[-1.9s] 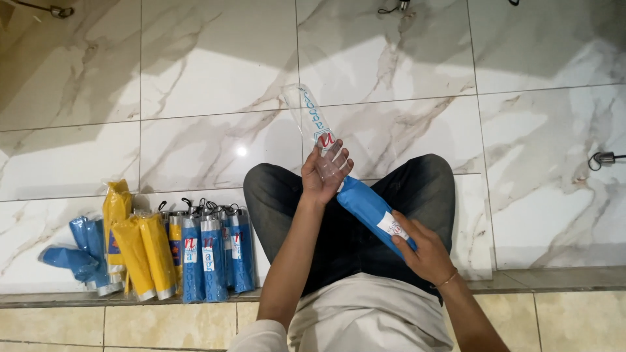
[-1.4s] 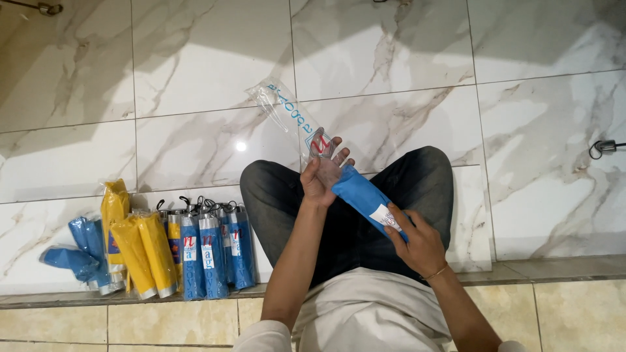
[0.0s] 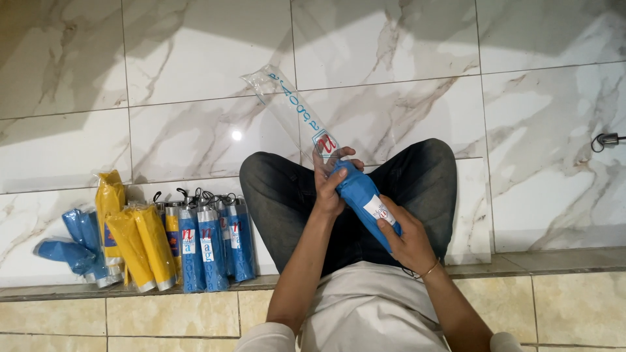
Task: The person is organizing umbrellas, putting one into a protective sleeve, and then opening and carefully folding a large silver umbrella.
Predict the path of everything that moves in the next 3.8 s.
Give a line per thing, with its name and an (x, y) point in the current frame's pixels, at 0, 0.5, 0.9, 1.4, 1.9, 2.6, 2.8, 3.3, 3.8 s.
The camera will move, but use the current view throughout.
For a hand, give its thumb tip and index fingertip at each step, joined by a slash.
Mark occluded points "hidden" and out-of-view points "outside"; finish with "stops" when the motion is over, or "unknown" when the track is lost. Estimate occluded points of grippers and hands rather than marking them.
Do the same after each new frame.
folded blue umbrella with white label: (371, 205) (365, 196) (364, 203) (361, 194) (362, 200) (359, 200) (360, 195) (356, 196) (351, 188)
clear printed plastic sleeve: (303, 117) (294, 118) (309, 114) (293, 116) (310, 117) (304, 115) (288, 120) (310, 124) (308, 134)
left hand: (346, 170)/(324, 139) (351, 161)/(322, 138) (349, 172)/(332, 141) (326, 147)/(323, 142) (328, 162)/(345, 151) (341, 154)/(337, 147) (323, 147)/(326, 147) (352, 173)/(354, 163) (356, 177)/(356, 168)
right hand: (380, 220)/(381, 194) (374, 216)/(378, 194) (377, 214)/(375, 191) (370, 215)/(372, 193) (372, 210)/(370, 187) (373, 207)/(369, 185) (371, 215)/(374, 189) (368, 209)/(370, 184) (358, 203)/(369, 176)

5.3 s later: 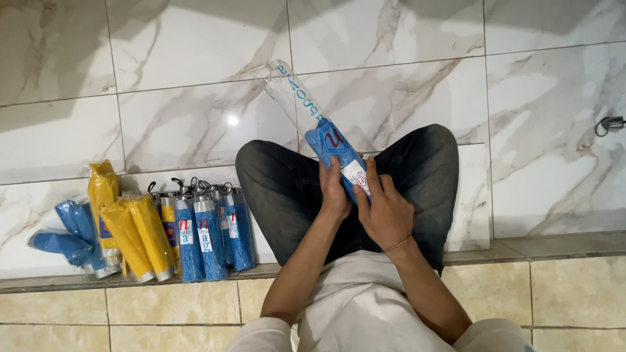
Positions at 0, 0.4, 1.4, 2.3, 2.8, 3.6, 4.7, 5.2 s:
folded blue umbrella with white label: (346, 171) (346, 169) (341, 163) (340, 164) (343, 161) (338, 163) (335, 152) (318, 155)
clear printed plastic sleeve: (311, 117) (303, 115) (314, 120) (311, 119) (322, 132) (329, 151) (334, 150) (316, 155)
left hand: (338, 151)/(341, 148) (328, 146)/(337, 140) (345, 159)/(349, 153) (335, 142)/(345, 143) (316, 141)/(345, 137) (307, 124)/(330, 127) (351, 151)/(346, 149) (336, 196)/(319, 169)
right hand: (355, 187)/(368, 158) (357, 187)/(369, 160) (355, 207)/(358, 183) (362, 207)/(375, 179) (358, 204)/(378, 176) (361, 203)/(381, 183) (385, 180)/(382, 172) (363, 159)/(369, 155)

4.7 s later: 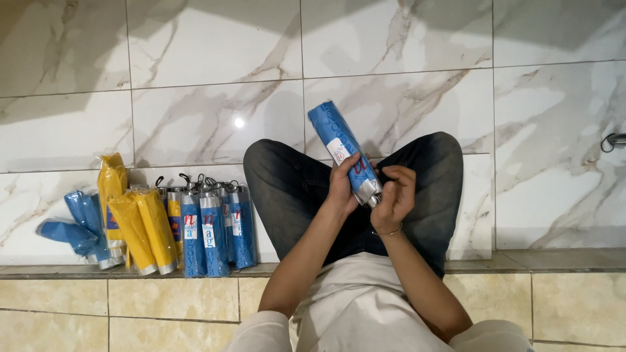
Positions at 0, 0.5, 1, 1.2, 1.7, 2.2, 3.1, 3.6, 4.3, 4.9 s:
folded blue umbrella with white label: (343, 154) (305, 161) (114, 256) (81, 284) (128, 268) (145, 250) (157, 269) (194, 300) hidden hidden
clear printed plastic sleeve: (342, 152) (303, 160) (114, 256) (81, 284) (128, 268) (145, 250) (157, 269) (194, 300) hidden hidden
left hand: (358, 153)/(354, 151) (342, 196)/(327, 169) (243, 235)/(216, 207) (228, 249)/(201, 234) (231, 260)/(207, 252) (237, 250)/(222, 238) (245, 249)/(214, 239) (255, 224)/(229, 217) (358, 2)/outside outside
right hand: (392, 182)/(388, 174) (370, 161)/(376, 158) (249, 180)/(250, 168) (205, 190)/(207, 172) (208, 213)/(206, 195) (219, 218)/(212, 194) (210, 233)/(201, 217) (346, 171)/(347, 164) outside outside

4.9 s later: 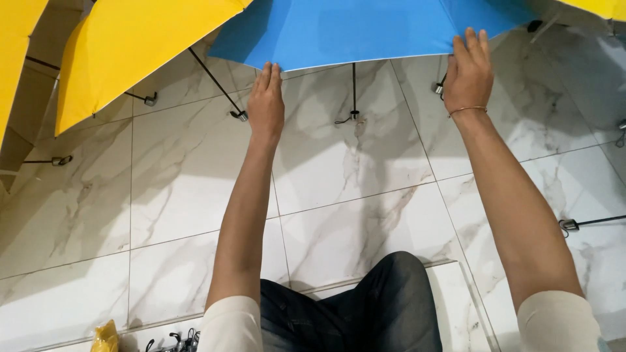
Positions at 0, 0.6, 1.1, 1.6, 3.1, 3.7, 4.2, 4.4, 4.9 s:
large blue umbrella with silver lining: (357, 29) (355, 35) (353, 76) (343, 103) (348, 75) (317, 68) (312, 110) (300, 122) (280, 196)
left hand: (277, 82)/(274, 65) (257, 87)/(263, 72) (269, 132)/(271, 125) (247, 146)/(255, 144) (198, 156)/(205, 149) (174, 164)/(165, 153) (275, 178)/(273, 162) (289, 180)/(287, 162) (299, 186)/(296, 166)
right hand: (457, 54)/(454, 39) (468, 58)/(460, 47) (455, 129)/(452, 123) (492, 133)/(484, 130) (338, 183)/(350, 175) (346, 179)/(341, 181) (348, 179)/(343, 177) (352, 180)/(349, 156) (362, 185)/(342, 194)

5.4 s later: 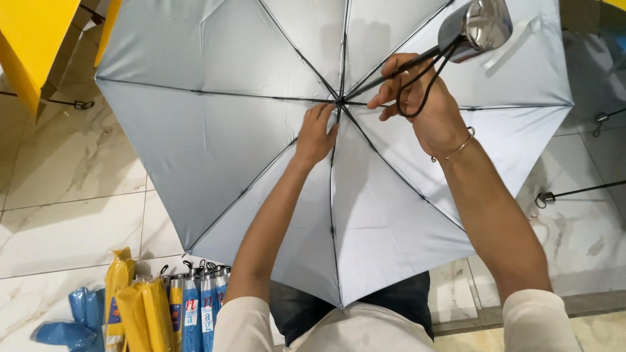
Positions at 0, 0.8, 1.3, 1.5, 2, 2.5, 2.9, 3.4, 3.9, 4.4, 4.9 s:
large blue umbrella with silver lining: (341, 106) (354, 156) (372, 171) (374, 174) (376, 180) (378, 186) (376, 186) (394, 184) (399, 183) (409, 188) (408, 195)
left hand: (335, 125)/(334, 106) (359, 150)/(357, 145) (378, 165)/(374, 161) (381, 169)/(377, 165) (386, 172)/(381, 167) (384, 171)/(378, 169) (385, 172)/(378, 168) (414, 160)/(413, 152) (419, 160)/(419, 152) (436, 164)/(435, 157) (441, 168)/(438, 163)
right hand: (406, 100)/(386, 76) (384, 139)/(382, 123) (370, 176)/(373, 170) (371, 173)/(375, 171) (372, 173)/(374, 176) (380, 170)/(379, 178) (383, 170)/(379, 181) (388, 172)/(394, 173) (400, 179)/(409, 176) (433, 224)/(444, 220) (437, 238)/(451, 231)

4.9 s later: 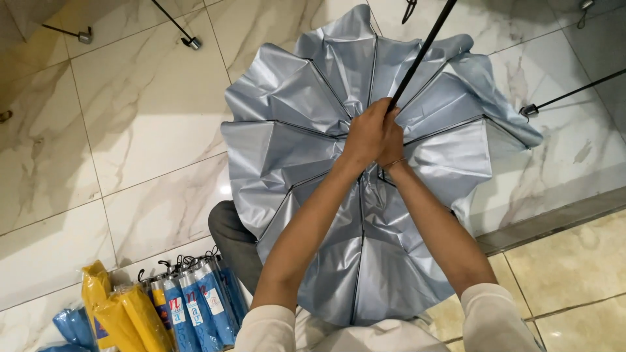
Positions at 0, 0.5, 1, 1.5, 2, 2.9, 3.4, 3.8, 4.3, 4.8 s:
large blue umbrella with silver lining: (372, 147) (373, 149) (373, 156) (377, 164) (385, 167) (390, 170) (389, 167) (390, 167) (394, 163) (396, 160)
left hand: (397, 110)/(394, 103) (400, 116)/(397, 107) (406, 126)/(408, 111) (400, 140)/(405, 126) (410, 144)/(419, 133) (421, 145)/(419, 140) (395, 204)/(394, 179) (393, 209)/(398, 201) (401, 173)/(397, 161) (402, 170)/(400, 156)
right hand: (413, 184)/(427, 175) (414, 189)/(430, 176) (376, 143)/(393, 123) (376, 147)/(394, 123) (404, 175)/(403, 129) (387, 165)/(385, 146) (397, 158)/(396, 148) (394, 161)/(393, 150) (405, 157)/(396, 142) (400, 163)/(394, 145)

